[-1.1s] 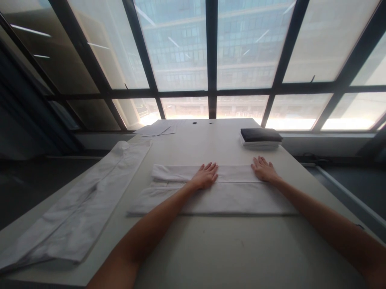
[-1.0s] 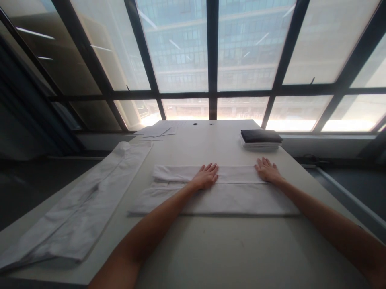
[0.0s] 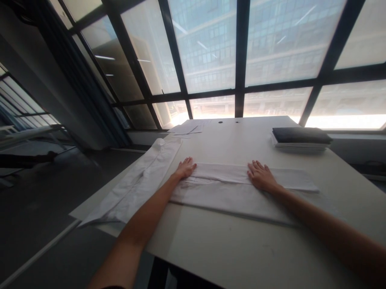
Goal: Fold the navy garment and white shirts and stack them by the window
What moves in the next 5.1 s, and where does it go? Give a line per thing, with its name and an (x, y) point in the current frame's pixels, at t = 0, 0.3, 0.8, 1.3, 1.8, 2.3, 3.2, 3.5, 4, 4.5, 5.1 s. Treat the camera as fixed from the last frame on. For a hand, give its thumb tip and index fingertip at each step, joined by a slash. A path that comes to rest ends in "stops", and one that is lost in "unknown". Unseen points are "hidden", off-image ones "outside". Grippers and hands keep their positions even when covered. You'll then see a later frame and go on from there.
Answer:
white shirt: (241, 193) (241, 189) (241, 190) (241, 190) (239, 190) (241, 191) (241, 190) (239, 190) (239, 189) (237, 187) (236, 186)
left hand: (195, 165)/(193, 160) (197, 160)/(195, 157) (220, 181)/(216, 180) (222, 186)/(220, 188) (225, 183)/(230, 173) (223, 183)/(222, 181) (230, 187)/(233, 177) stops
right hand: (248, 172)/(248, 164) (251, 171)/(249, 164) (253, 170)/(250, 165) (256, 169)/(250, 164) (255, 166)/(247, 161) (236, 185)/(231, 177) (238, 184)/(235, 174) (267, 178)/(265, 169) (314, 176)/(313, 178) (311, 182)/(312, 182) (311, 185)/(308, 181)

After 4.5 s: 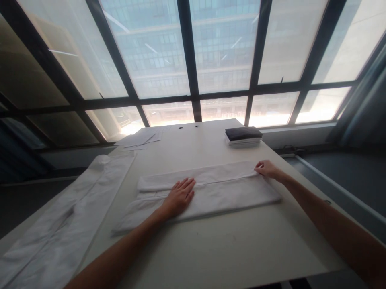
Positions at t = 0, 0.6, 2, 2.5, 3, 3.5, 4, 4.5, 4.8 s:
left hand: (193, 192)/(196, 182) (193, 192)/(196, 182) (193, 192)/(196, 182) (193, 192)/(196, 183) (194, 192)/(196, 183) (199, 197)/(201, 185) (171, 184)/(170, 176) (147, 186)/(143, 185) (149, 190)/(140, 197)
right hand: (255, 170)/(256, 170) (255, 172)/(254, 170) (255, 179)/(257, 179) (227, 186)/(225, 175) (248, 172)/(253, 164) (234, 181)/(234, 172) (236, 179)/(236, 171) (227, 177)/(226, 170) (207, 180)/(205, 173)

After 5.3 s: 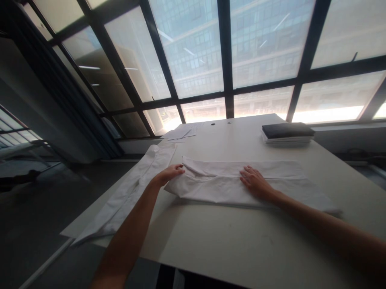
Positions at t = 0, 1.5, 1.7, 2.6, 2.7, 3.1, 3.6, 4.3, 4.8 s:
white shirt: (241, 183) (255, 183) (255, 183) (258, 183) (258, 183) (258, 183) (255, 183) (251, 182) (250, 180)
left hand: (188, 171)/(188, 169) (211, 157)/(212, 161) (216, 158)/(219, 157) (233, 171)/(234, 163) (234, 171)/(235, 163) (235, 174)/(235, 166) (235, 177)/(236, 167) (235, 177)/(235, 168) (266, 174)/(263, 164)
right hand: (241, 178)/(240, 174) (231, 192)/(227, 192) (231, 192)/(227, 192) (230, 199)/(227, 200) (230, 202)/(228, 207) (239, 181)/(236, 184) unknown

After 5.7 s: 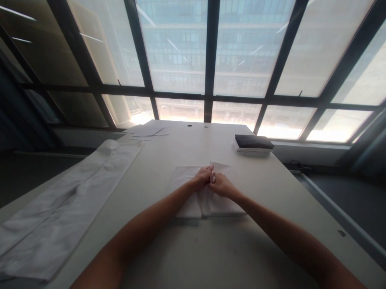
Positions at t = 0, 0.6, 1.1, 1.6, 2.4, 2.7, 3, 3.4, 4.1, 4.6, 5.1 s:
white shirt: (209, 193) (209, 193) (206, 191) (205, 191) (205, 191) (205, 191) (205, 194) (205, 181) (212, 180) stops
left hand: (215, 166)/(217, 172) (213, 176)/(211, 166) (235, 197)/(237, 191) (239, 225)/(254, 212) (240, 237)/(258, 221) (239, 224)/(258, 218) (241, 219)/(250, 212) (218, 205)/(231, 203) (219, 190)/(224, 185) (229, 200)/(223, 182) (221, 213)/(229, 196)
right hand: (211, 184)/(210, 182) (223, 172)/(220, 166) (224, 175)/(219, 168) (235, 166)/(233, 161) (223, 166)/(222, 161) (227, 164)/(223, 162) (214, 178)/(209, 168) (218, 171)/(220, 163) (221, 181)/(216, 172) (229, 172)/(229, 165) (231, 176)/(233, 169)

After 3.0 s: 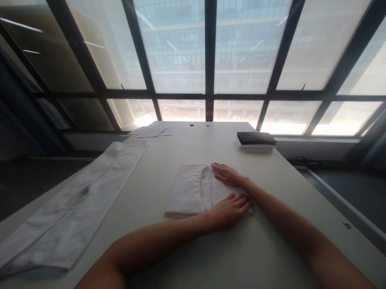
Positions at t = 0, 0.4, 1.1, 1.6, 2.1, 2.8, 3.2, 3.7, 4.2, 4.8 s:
white shirt: (208, 190) (208, 178) (215, 177) (213, 176) (213, 175) (209, 178) stops
left hand: (244, 213)/(253, 206) (221, 200)/(234, 198) (222, 186)/(226, 181) (231, 196)/(225, 179) (224, 208)/(231, 192) (218, 183)/(220, 173) (209, 187)/(205, 175) (202, 184)/(196, 175) (216, 195)/(218, 181) unknown
right hand: (216, 175)/(211, 166) (220, 168)/(222, 160) (223, 178)/(218, 169) (232, 169)/(231, 162) (234, 173)/(235, 165) (217, 180)/(212, 170) (221, 183)/(218, 172) (222, 186)/(222, 175) (215, 192)/(209, 179) (217, 192)/(212, 180)

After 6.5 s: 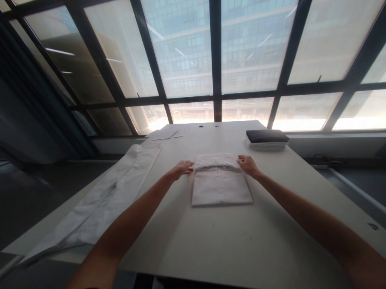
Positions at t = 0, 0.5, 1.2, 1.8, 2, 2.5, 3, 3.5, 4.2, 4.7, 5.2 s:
left hand: (196, 163)/(194, 164) (202, 162)/(201, 162) (205, 166)/(203, 155) (203, 173)/(207, 169) (201, 175)/(210, 172) (200, 172)/(210, 167) (227, 182)/(226, 169) (198, 168)/(198, 165) (199, 168)/(196, 176) (199, 165)/(199, 166) (216, 176)/(215, 167)

